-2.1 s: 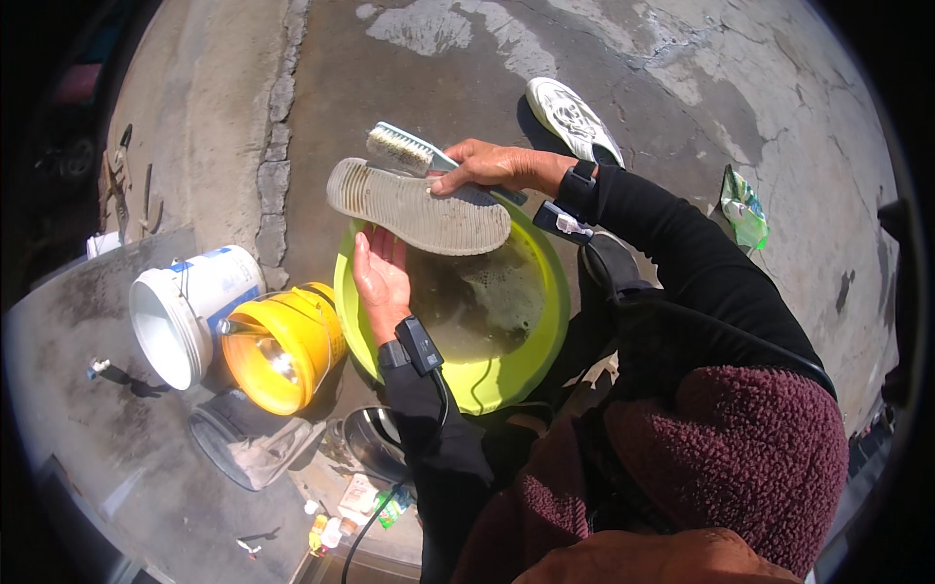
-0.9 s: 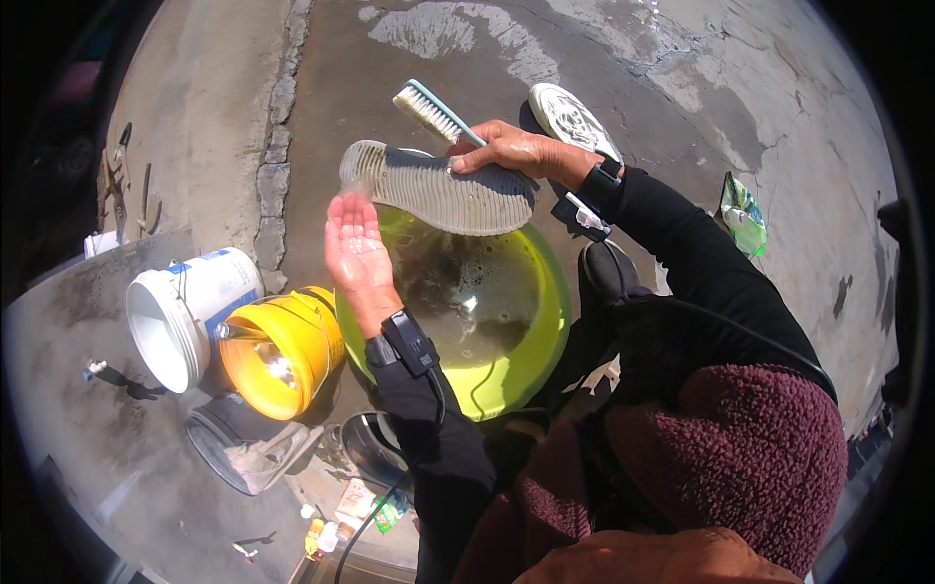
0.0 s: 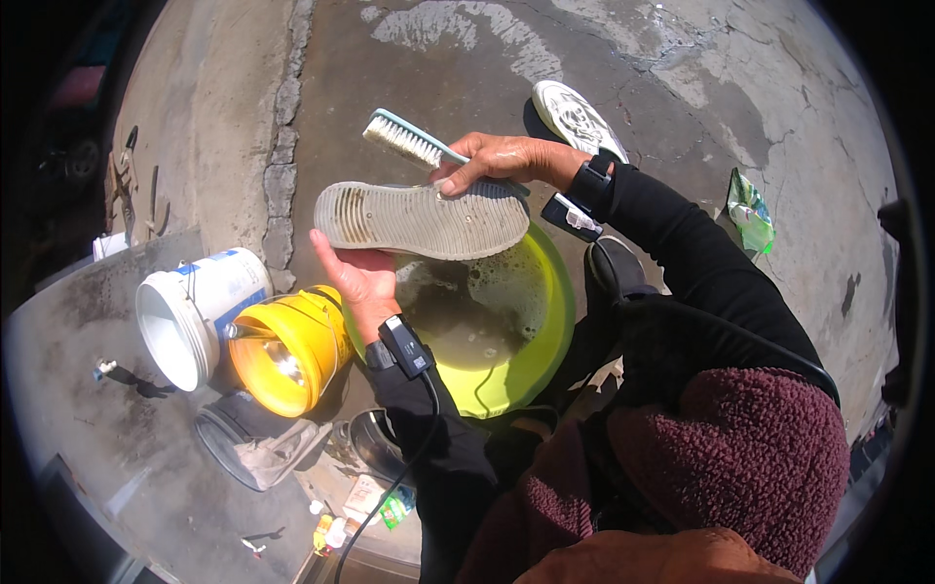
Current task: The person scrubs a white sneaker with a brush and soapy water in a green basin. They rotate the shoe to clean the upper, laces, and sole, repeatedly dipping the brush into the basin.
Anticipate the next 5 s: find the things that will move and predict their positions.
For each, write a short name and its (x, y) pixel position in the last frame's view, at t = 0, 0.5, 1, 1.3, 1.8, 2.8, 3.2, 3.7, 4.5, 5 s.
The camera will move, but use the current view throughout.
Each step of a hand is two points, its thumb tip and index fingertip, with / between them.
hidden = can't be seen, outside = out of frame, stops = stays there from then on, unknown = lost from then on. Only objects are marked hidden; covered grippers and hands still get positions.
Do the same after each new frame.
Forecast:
white sneaker with ribbed sole: (422, 220) (421, 224) (378, 196) (393, 191) (399, 191) (413, 189) (414, 187) (418, 191) stops
light blue scrub brush: (440, 153) (425, 148) (418, 219) (384, 208) (414, 223) (424, 207) (429, 218) (419, 189) (429, 187) (421, 192)
left hand: (306, 234)/(340, 200) (322, 243)/(342, 216) (338, 239)/(345, 212) (348, 235)/(361, 208) (347, 234)/(368, 208) (369, 228)/(378, 209) (367, 232)/(382, 211) (373, 227)/(379, 206) (377, 228)/(386, 208) (379, 231)/(385, 211)
right hand: (442, 192)/(433, 189) (424, 169)/(416, 126) (424, 229)/(392, 198) (401, 228)/(367, 201) (425, 241)/(393, 212) (429, 227)/(404, 198) (436, 240)/(412, 211) (422, 219)/(413, 193) (440, 216)/(416, 187) (428, 216)/(404, 193)

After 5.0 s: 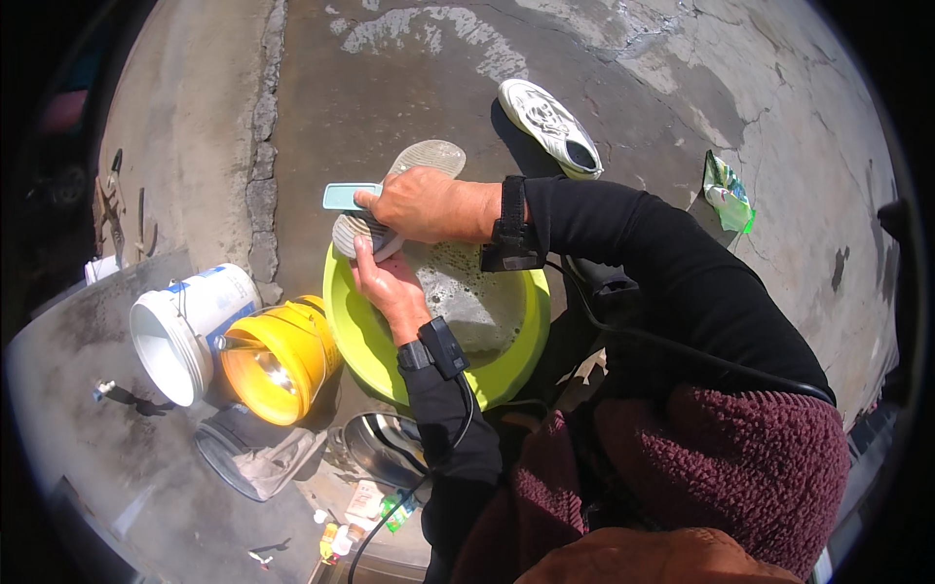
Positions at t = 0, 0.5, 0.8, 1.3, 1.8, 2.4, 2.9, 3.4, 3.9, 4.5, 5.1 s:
white sneaker with ribbed sole: (394, 200) (392, 204) (399, 231) (396, 286) (421, 263) (428, 196) (413, 195) (416, 200) (409, 186) (406, 201) (398, 176)
light blue scrub brush: (390, 199) (395, 168) (420, 170) (414, 200) (426, 212) (446, 150) (433, 146) (427, 154) (419, 152) (403, 175) (391, 173)
left hand: (353, 239)/(359, 219) (340, 247)/(345, 222) (325, 272)/(333, 245) (305, 318)/(316, 287) (323, 262)/(343, 235) (400, 301)/(399, 294) (319, 262)/(325, 245) (370, 281)/(378, 271) (363, 294)/(368, 286) (299, 220)/(311, 191) (404, 302)/(412, 293)
right hand: (398, 221)/(374, 200) (394, 181)/(375, 168) (414, 181)/(406, 190) (403, 213)/(404, 226) (414, 237)/(421, 236) (427, 178)/(438, 174) (411, 172)/(417, 174) (409, 182)/(406, 178) (402, 182)/(397, 168) (394, 202)/(390, 185) (404, 193)/(400, 175)

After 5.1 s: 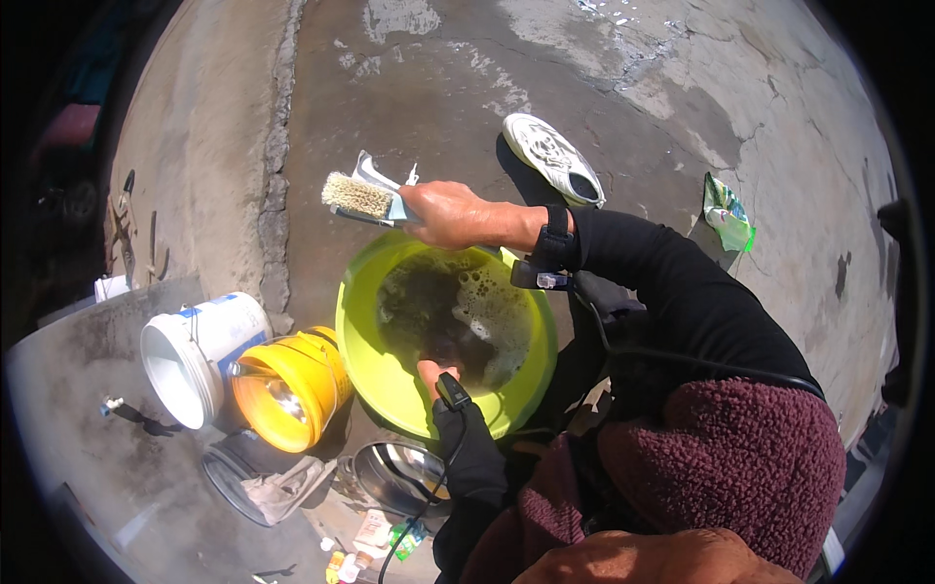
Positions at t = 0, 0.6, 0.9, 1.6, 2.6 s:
left hand: (415, 334)/(423, 325) (333, 287)/(343, 263) (411, 344)/(417, 336) (307, 234)/(324, 213) (302, 255)/(312, 236)

